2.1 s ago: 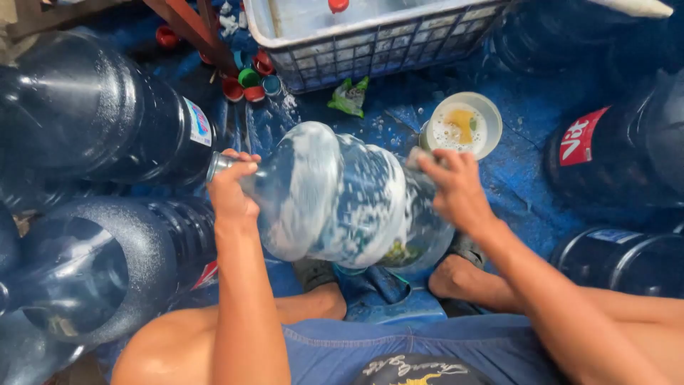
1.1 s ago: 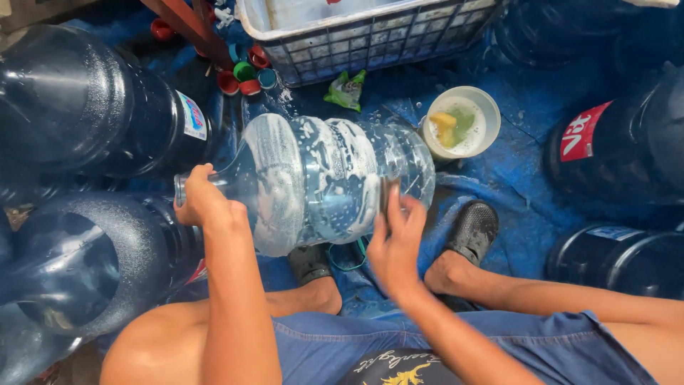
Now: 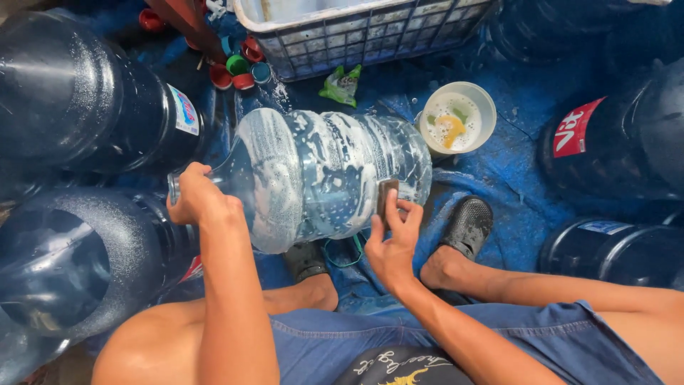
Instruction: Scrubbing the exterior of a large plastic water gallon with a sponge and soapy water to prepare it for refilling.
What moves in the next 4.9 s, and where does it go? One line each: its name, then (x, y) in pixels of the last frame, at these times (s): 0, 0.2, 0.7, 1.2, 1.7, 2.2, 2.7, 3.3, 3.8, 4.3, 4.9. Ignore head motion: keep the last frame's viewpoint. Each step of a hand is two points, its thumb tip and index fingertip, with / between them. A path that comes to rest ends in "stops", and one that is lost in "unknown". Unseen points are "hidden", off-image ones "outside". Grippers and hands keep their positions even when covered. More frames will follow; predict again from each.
small brown scrub brush: (387, 198) (406, 190) (400, 190) (407, 166) (397, 172) (391, 209) (390, 204) (397, 199) (399, 208) (407, 172) (402, 174)
left hand: (208, 163)/(185, 191) (208, 167)/(187, 194) (212, 154)/(185, 155) (215, 154)/(188, 155) (212, 159)/(184, 153) (216, 154)/(187, 143) (223, 155)/(195, 141) (225, 161)/(199, 144) (216, 160)/(193, 151) (219, 163)/(194, 152) (227, 145)/(202, 145)
right hand: (378, 217)/(393, 191) (397, 207)/(410, 183) (411, 209)/(400, 186) (410, 190)/(407, 164) (409, 195)/(399, 168) (398, 232)/(392, 208) (381, 227)/(394, 201) (399, 220)/(400, 192) (396, 227)/(401, 204) (411, 192)/(408, 165) (409, 194)/(404, 169)

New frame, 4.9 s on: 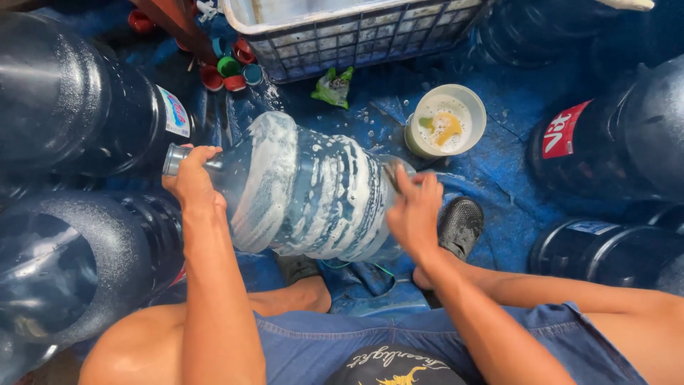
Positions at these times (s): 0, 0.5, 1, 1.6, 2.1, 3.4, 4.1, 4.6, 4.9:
soapy clear blue water gallon: (308, 190) (307, 193) (314, 195) (316, 194) (319, 191) (324, 176) (316, 191) (314, 180) (312, 175)
small brown scrub brush: (393, 178) (390, 171) (381, 158) (392, 157) (417, 187) (422, 179) (404, 176) (402, 181) (389, 202)
left hand: (217, 149)/(192, 148) (217, 157)/(190, 153) (228, 153)/(199, 149) (222, 166)/(194, 158) (215, 141)/(192, 153) (232, 172)/(201, 151) (219, 151)/(192, 161) (227, 176)/(192, 159) (217, 170)/(184, 155)
right hand: (401, 197)/(395, 172) (400, 190)/(394, 163) (386, 172)/(383, 166) (395, 162)/(395, 153) (411, 207)/(421, 184) (416, 195)/(427, 170) (399, 192)/(403, 169) (397, 204)/(404, 177) (378, 220)/(395, 192)

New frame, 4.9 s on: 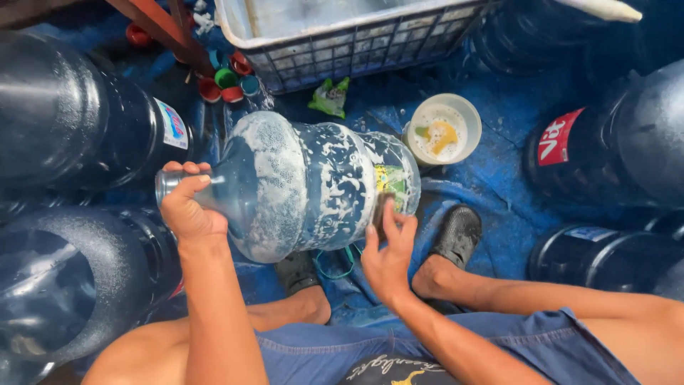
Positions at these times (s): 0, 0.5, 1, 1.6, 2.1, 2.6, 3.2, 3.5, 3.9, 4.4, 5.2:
soapy clear blue water gallon: (306, 187) (303, 195) (307, 195) (306, 201) (304, 206) (308, 209) (309, 219) (317, 199) (302, 189) (302, 198) (301, 195)
small brown scrub brush: (383, 212) (395, 153) (393, 192) (397, 179) (385, 186) (375, 171) (404, 199) (432, 130) (411, 140) (378, 176) (385, 173)
left hand: (211, 184)/(178, 170) (211, 193)/(178, 175) (223, 193)/(192, 170) (223, 170)/(196, 167) (220, 178)/(193, 171) (228, 180)/(200, 169) (234, 192)/(206, 173) (234, 204)/(209, 166) (199, 157)/(164, 185) (221, 162)/(191, 158) (213, 160)/(185, 156)
right hand: (373, 230)/(389, 202) (398, 167)/(391, 148) (390, 214)/(399, 186) (391, 187)/(398, 169) (382, 206)/(388, 178) (374, 187)/(373, 164) (410, 215)/(406, 195) (438, 147)/(439, 134) (410, 151)/(411, 137) (374, 192)/(374, 168) (392, 192)/(388, 166)

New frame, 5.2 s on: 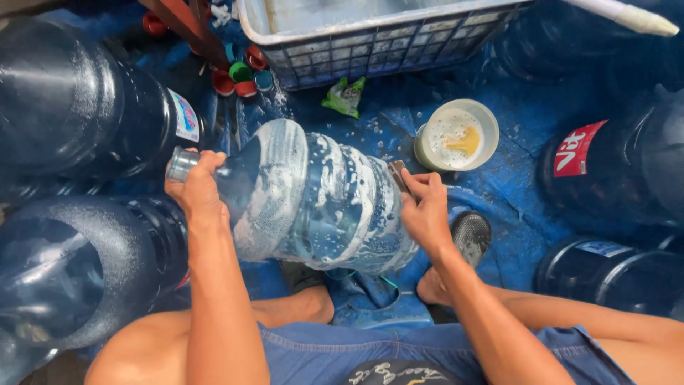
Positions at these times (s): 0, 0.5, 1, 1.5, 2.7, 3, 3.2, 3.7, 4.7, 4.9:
soapy clear blue water gallon: (314, 197) (319, 204) (324, 190) (325, 204) (323, 191) (322, 191) (323, 191) (327, 209) (429, 176) (403, 198)
small brown scrub brush: (400, 178) (389, 164) (415, 185) (395, 170) (348, 163) (337, 203) (344, 149) (344, 144) (533, 78) (481, 100)
left hand: (227, 157)/(199, 151) (231, 164)/(203, 158) (245, 176)/(213, 154) (239, 164)/(210, 160) (225, 162)/(187, 191) (229, 155)/(188, 183) (229, 164)/(193, 175) (232, 172)/(212, 169) (317, 205)/(318, 203) (294, 182)/(297, 198)
right hand: (406, 197)/(404, 172) (393, 182)/(383, 161) (415, 208)/(417, 183) (406, 187)/(397, 164) (362, 186)/(347, 162) (357, 230)/(338, 203) (373, 172)/(339, 153) (377, 170)/(341, 137) (558, 109)/(555, 64) (507, 124)/(495, 87)

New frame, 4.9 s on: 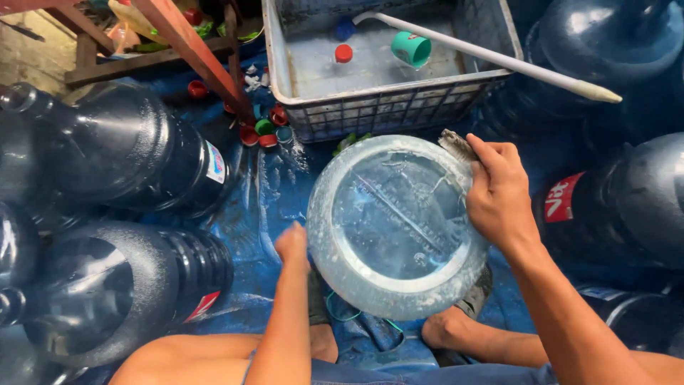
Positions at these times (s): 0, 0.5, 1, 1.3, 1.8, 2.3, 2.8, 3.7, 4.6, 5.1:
soapy clear blue water gallon: (398, 227) (402, 211) (356, 213) (353, 211) (357, 204) (347, 200) (348, 201) (339, 193) (344, 195) (350, 204)
small brown scrub brush: (457, 147) (459, 155) (461, 161) (422, 208) (421, 256) (446, 222) (411, 275) (431, 224) (388, 254) (447, 192)
left hand: (302, 222)/(304, 237) (382, 231)/(371, 175) (384, 220)/(383, 167) (387, 217)/(381, 163) (388, 209)/(386, 160) (378, 204)/(377, 157) (377, 206)/(377, 158) (369, 186)/(356, 144) (378, 196)/(371, 154) (381, 215)/(386, 171)
right hand: (479, 165)/(468, 137) (460, 178)/(463, 180) (484, 169)/(456, 153) (459, 238)/(429, 207) (435, 300)/(429, 259) (446, 249)/(454, 222) (422, 289)/(417, 281) (424, 245)/(438, 229) (410, 298)/(394, 256) (465, 216)/(453, 190)

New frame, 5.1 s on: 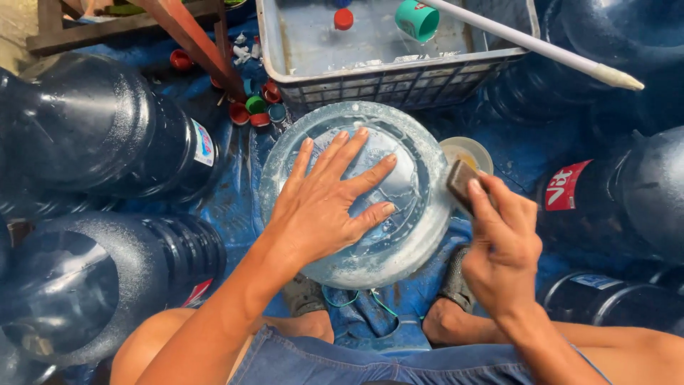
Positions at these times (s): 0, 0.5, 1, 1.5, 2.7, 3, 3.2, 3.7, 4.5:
soapy clear blue water gallon: (356, 195) (363, 199) (363, 205) (347, 191) (339, 189) (351, 199) (352, 205) (343, 199) (347, 196)
small brown scrub brush: (463, 185) (401, 263) (445, 195) (441, 238) (410, 257) (393, 273) (454, 185) (433, 254) (435, 248)
left hand: (390, 208)/(395, 159) (394, 216)/(407, 169) (392, 224)/(410, 180) (388, 206)/(379, 147) (382, 207)/(377, 149) (380, 209)/(398, 168) (385, 216)/(403, 176) (378, 208)/(375, 152) (379, 216)/(397, 170)
right hand: (481, 211)/(470, 183) (433, 304)/(409, 267) (509, 225)/(457, 198) (428, 259)/(455, 244) (418, 272)/(415, 261) (422, 315)/(399, 276) (504, 227)/(456, 186) (427, 280)/(439, 263) (438, 273)/(448, 254)

